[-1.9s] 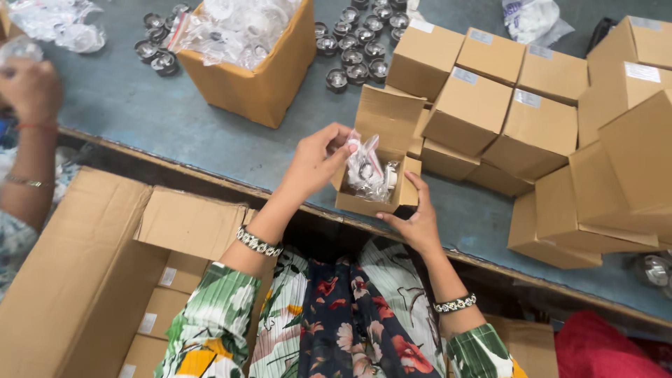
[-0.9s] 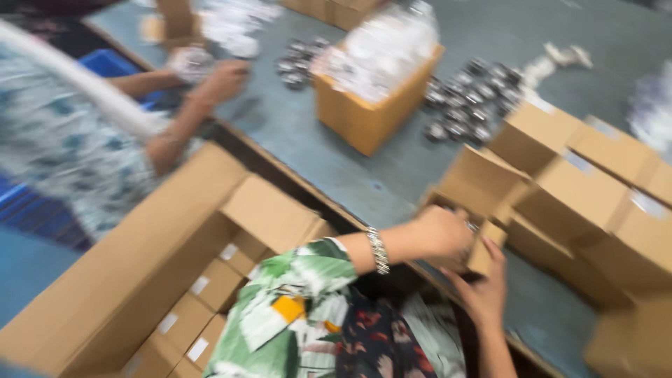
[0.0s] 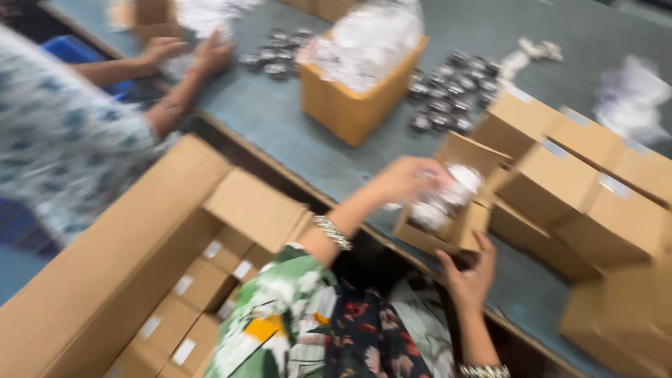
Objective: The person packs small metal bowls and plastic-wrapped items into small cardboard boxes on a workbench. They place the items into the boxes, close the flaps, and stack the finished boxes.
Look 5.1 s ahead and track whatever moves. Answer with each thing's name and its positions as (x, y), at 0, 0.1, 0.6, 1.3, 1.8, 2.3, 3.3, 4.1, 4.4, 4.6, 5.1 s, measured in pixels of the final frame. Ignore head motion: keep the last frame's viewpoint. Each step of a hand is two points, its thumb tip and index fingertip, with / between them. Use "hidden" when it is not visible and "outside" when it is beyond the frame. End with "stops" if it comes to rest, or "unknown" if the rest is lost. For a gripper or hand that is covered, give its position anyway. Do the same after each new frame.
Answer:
small zip bag with dark ring: (397, 194) (395, 195) (410, 230) (356, 214) hidden hidden (425, 264) (427, 220) (428, 206) (409, 196) (354, 123)
plastic-wrapped white ring: (459, 184) (454, 177) (475, 209) (574, 242) (510, 215) (489, 209) (471, 230) (500, 209) (482, 157) (464, 145) (394, 66)
plastic-wrapped white disc: (427, 213) (427, 213) (427, 213) (427, 213) (438, 225) (452, 216) (460, 232) (482, 215) (459, 168) (442, 155) (381, 78)
left hand: (442, 185)/(447, 183) (431, 172)/(437, 177) (445, 224)/(449, 225) (372, 182)/(379, 185) (435, 209)/(439, 203) (445, 216)/(444, 201) (455, 232)/(457, 214) (473, 217)/(475, 205) (450, 169)/(454, 155) (433, 156)/(436, 149) (376, 77)/(375, 75)
right hand: (440, 251)/(477, 230) (449, 254)/(484, 236) (487, 233)/(490, 202) (564, 257)/(606, 248) (498, 231)/(544, 215) (478, 227)/(511, 198) (462, 232)/(486, 217) (480, 232)/(503, 207) (520, 248)/(528, 237) (482, 250)/(482, 245) (472, 252)/(472, 248)

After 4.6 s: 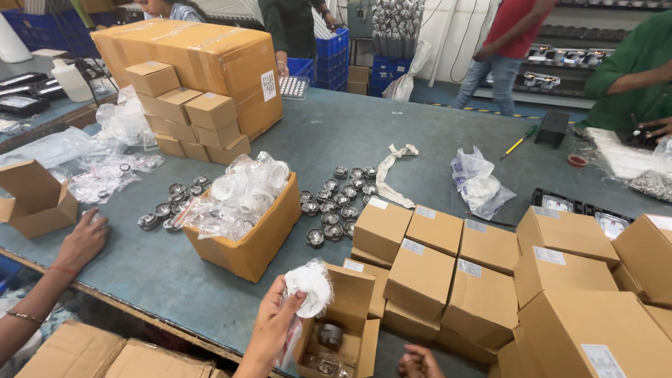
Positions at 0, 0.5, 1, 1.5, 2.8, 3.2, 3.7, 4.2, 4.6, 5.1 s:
small zip bag with dark ring: (288, 341) (225, 275) hidden hidden (260, 307) (279, 332) (273, 342) (275, 351) (271, 349) outside
plastic-wrapped white ring: (311, 286) (242, 226) (247, 135) (267, 177) hidden hidden hidden hidden hidden hidden
plastic-wrapped white disc: (308, 290) (240, 230) (246, 138) (267, 179) hidden hidden hidden hidden hidden hidden
left hand: (302, 292)/(307, 281) (236, 229)/(238, 225) (241, 132)/(234, 127) (257, 178)/(253, 164) (268, 257)/(277, 253) (282, 304)/(286, 309) (279, 310)/(283, 315) (280, 317)/(282, 321) (268, 311)/(279, 317) (250, 342)/(268, 354)
right hand: (407, 349)/(407, 342) (397, 356)/(397, 350) (393, 355)/(394, 351) (391, 356)/(394, 352) (393, 359)/(394, 357) (394, 360)/(396, 356) (387, 346)/(392, 343) (383, 348)/(386, 347) (393, 360)/(396, 356) outside/(365, 371)

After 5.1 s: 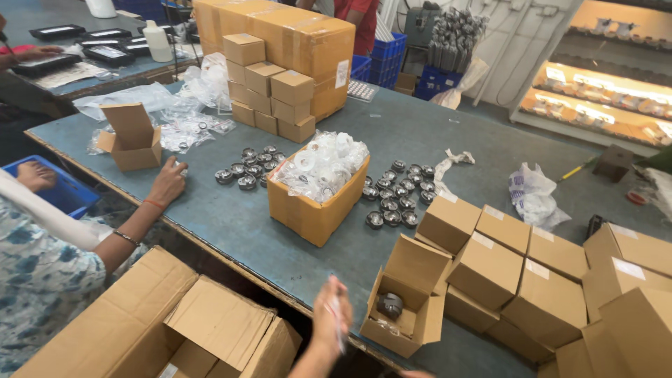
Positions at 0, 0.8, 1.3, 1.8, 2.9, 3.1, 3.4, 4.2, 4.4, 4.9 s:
small zip bag with dark ring: (338, 318) (384, 363) (385, 270) (365, 287) (377, 318) (371, 311) (380, 340) (383, 344) stops
left hand: (332, 280)/(345, 294) (374, 365)/(371, 358) (369, 275)/(368, 263) (347, 282)/(347, 274) (370, 317)/(364, 306) (360, 312)/(354, 297) (378, 340)/(378, 329) (378, 346)/(377, 334) (379, 347)/(377, 337) (380, 349)/(377, 342)
right hand: (418, 341)/(412, 336) (393, 357)/(396, 341) (390, 298)/(414, 229) (448, 243)/(423, 202) (386, 328)/(386, 305) (406, 323)/(407, 307) (384, 345)/(384, 324) (389, 349)/(387, 334) stops

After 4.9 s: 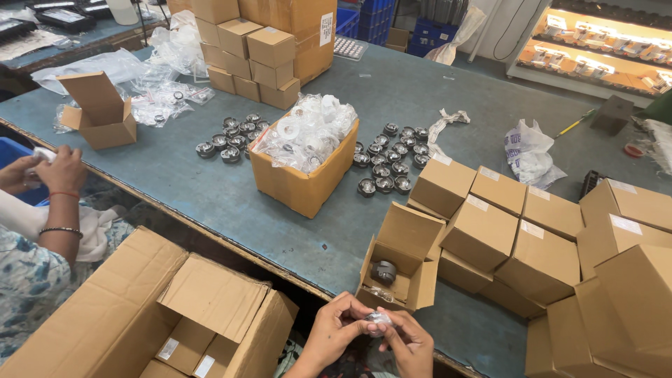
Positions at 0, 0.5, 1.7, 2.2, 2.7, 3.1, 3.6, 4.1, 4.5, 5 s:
small zip bag with dark ring: (378, 321) (395, 316) (447, 311) (446, 313) (451, 317) (452, 317) (468, 291) (352, 232) (303, 169) (301, 166)
left hand: (371, 325)/(368, 318) (356, 306)/(356, 261) (378, 220)/(364, 180) (391, 174)/(390, 158) (357, 259)/(358, 256) (355, 262)/(357, 259) (352, 254)/(354, 247) (343, 232)/(344, 219) (301, 172)/(306, 168) (302, 169)/(308, 167)
right hand: (384, 325)/(381, 310) (405, 318)/(403, 304) (453, 313)/(454, 303) (452, 314)/(451, 305) (459, 319)/(458, 311) (459, 319)/(457, 312) (478, 302)/(474, 294) (389, 286)/(394, 266) (453, 338)/(455, 324) (440, 335)/(439, 329)

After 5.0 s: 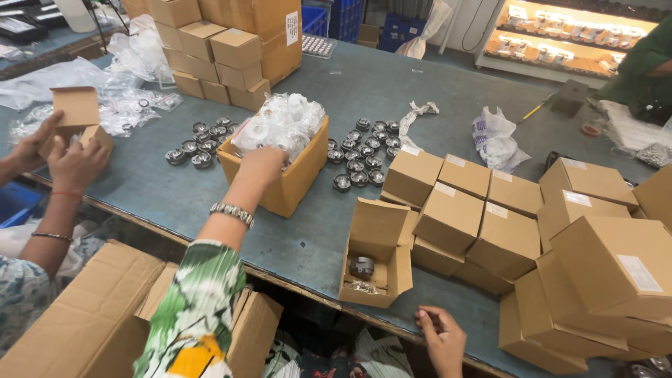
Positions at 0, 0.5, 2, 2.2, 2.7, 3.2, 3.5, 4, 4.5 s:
small dark metal bowl: (361, 268) (361, 268) (394, 234) (411, 239) (431, 278) (434, 290) (436, 285) (362, 314) (361, 260)
small clear packet of hardware: (362, 287) (362, 287) (362, 287) (362, 287) (374, 283) (384, 237) (342, 213) (272, 237) (258, 224)
left hand: (276, 162)/(282, 160) (323, 264)/(324, 255) (358, 262)/(341, 232) (365, 263)/(362, 242) (363, 281)/(368, 273) (383, 241)/(381, 225) (344, 217)/(340, 210) (272, 234)/(272, 228) (257, 222)/(255, 220)
right hand: (421, 312)/(420, 307) (431, 286)/(432, 275) (390, 235)/(387, 219) (414, 237)/(408, 222) (428, 278)/(430, 268) (430, 283)/(431, 274) (434, 283)/(437, 272) (346, 330)/(356, 294) (313, 234)/(310, 224)

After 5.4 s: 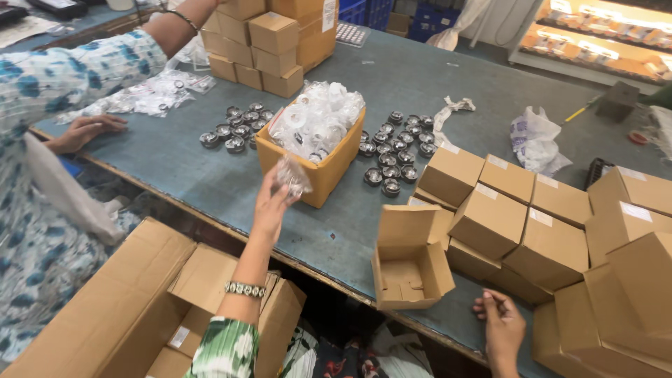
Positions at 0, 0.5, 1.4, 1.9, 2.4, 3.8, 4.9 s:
small cardboard box: (411, 271) (411, 271) (411, 271) (412, 280) (418, 283) (411, 280) (442, 211)
left hand: (286, 189)/(280, 167) (278, 115)/(287, 109) (344, 233)/(344, 229) (397, 269)/(393, 245) (416, 308)/(416, 289) (394, 311)/(393, 252) (396, 274)/(376, 232)
right hand: (487, 293)/(484, 289) (475, 294)/(471, 291) (468, 283)/(459, 281) (424, 276)/(428, 249) (427, 272)/(429, 248) (460, 292)/(445, 259) (525, 360)/(543, 357)

